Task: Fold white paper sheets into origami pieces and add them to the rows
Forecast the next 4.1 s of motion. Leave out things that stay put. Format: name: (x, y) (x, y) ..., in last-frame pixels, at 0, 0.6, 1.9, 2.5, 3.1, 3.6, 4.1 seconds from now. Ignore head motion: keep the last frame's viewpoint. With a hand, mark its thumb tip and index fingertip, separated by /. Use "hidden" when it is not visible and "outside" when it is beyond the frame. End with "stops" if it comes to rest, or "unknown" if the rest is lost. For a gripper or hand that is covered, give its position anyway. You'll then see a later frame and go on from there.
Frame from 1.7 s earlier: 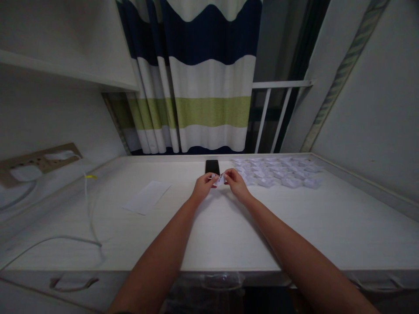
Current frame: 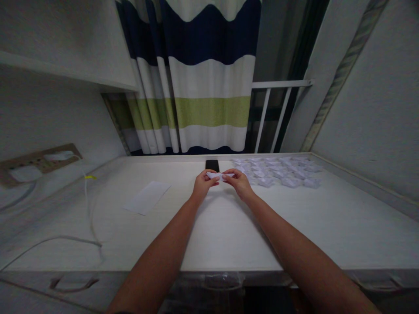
left hand: (220, 178)/(215, 174) (218, 177)/(214, 173) (218, 176)/(218, 176) (218, 176)/(217, 175) (212, 171)/(214, 172) (209, 169)/(211, 172) (209, 168)/(212, 172)

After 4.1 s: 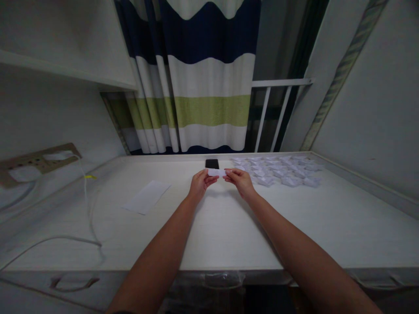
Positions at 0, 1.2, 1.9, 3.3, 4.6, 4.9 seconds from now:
left hand: (209, 167)/(212, 171) (217, 173)/(217, 167) (219, 176)/(219, 169) (220, 175)/(219, 171) (219, 178)/(220, 173) (220, 180)/(221, 173)
right hand: (225, 171)/(225, 171) (220, 177)/(222, 177) (219, 179)/(220, 180) (218, 179)/(221, 181) stops

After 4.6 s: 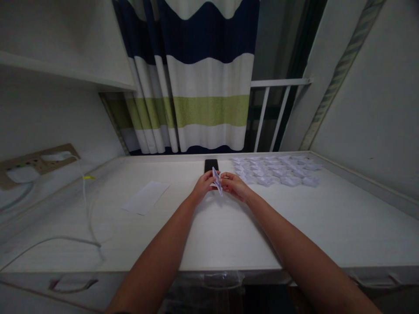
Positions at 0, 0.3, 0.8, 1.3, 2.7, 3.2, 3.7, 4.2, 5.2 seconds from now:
white origami paper boat: (217, 181) (219, 181) (219, 181) (217, 182) (218, 179) (218, 179) (218, 179) (213, 173) (241, 159)
left hand: (218, 178)/(219, 173) (219, 180)/(220, 173) (218, 181)/(220, 173) (217, 183)/(219, 175) (217, 180)/(220, 174) (217, 181)/(219, 174) (217, 176)/(218, 175) (211, 172)/(211, 172) (233, 161)/(233, 164)
right hand: (219, 181)/(222, 179) (220, 179)/(222, 179) (221, 177)/(223, 179) (219, 179)/(221, 180) (221, 176)/(224, 178) (221, 176)/(223, 178) (222, 176)/(223, 178) (221, 178)/(223, 176) (251, 154)/(251, 157)

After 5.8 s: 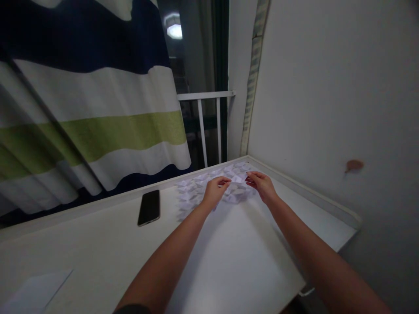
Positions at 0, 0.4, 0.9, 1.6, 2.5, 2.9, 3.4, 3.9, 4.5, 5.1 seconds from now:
white origami paper boat: (238, 181) (256, 174) (259, 176) (259, 177) (259, 181) stops
white paper sheet: (36, 294) (36, 294) (36, 294) (36, 294) (36, 294) (36, 294) (36, 294) (36, 294) outside outside
left hand: (229, 184)/(231, 182) (249, 177)/(251, 176) (251, 178)/(255, 177) (250, 179)/(254, 176) (169, 203)/(172, 210) (130, 246)/(136, 255) (95, 256)/(100, 251) (54, 291)/(49, 290) (46, 292)/(48, 290) (26, 298)/(34, 296)
right hand: (247, 173)/(247, 174) (265, 170)/(264, 170) (265, 172)/(265, 173) (264, 173)/(263, 174) (184, 193)/(187, 195) (139, 239)/(147, 247) (142, 241)/(149, 249) (144, 240)/(150, 249) (140, 246)/(148, 254) (140, 250)/(148, 257)

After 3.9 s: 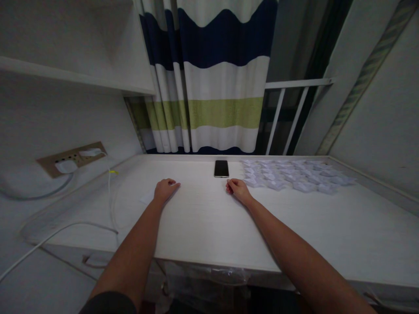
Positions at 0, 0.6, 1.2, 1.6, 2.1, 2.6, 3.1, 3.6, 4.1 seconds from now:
white paper sheet: (155, 194) (157, 192) (158, 192) (160, 191) (160, 188) (182, 163) (223, 176) (224, 178) (226, 184)
left hand: (179, 184)/(175, 184) (177, 182)/(175, 184) (171, 181)/(171, 183) (169, 178)/(169, 181) (165, 175)/(166, 176) (172, 153)/(175, 154) (212, 165)/(213, 164) (218, 177)/(215, 174) (217, 178)/(219, 177)
right hand: (227, 179)/(227, 187) (226, 180)/(228, 188) (226, 181)/(228, 189) (226, 180)/(227, 188) (226, 180)/(227, 189) (225, 179)/(223, 180) (232, 179)/(231, 176) (234, 181)/(232, 177) (236, 179)/(232, 176)

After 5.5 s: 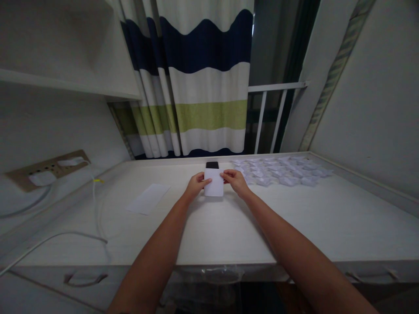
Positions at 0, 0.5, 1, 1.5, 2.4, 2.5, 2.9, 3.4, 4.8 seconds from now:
right hand: (219, 174)/(221, 176) (219, 173)/(220, 176) (218, 177)/(221, 178) (217, 179)/(220, 180) (221, 176)/(223, 178) (222, 175)/(224, 177) (222, 174)/(224, 177) (223, 174)/(226, 176) (219, 183)/(221, 183)

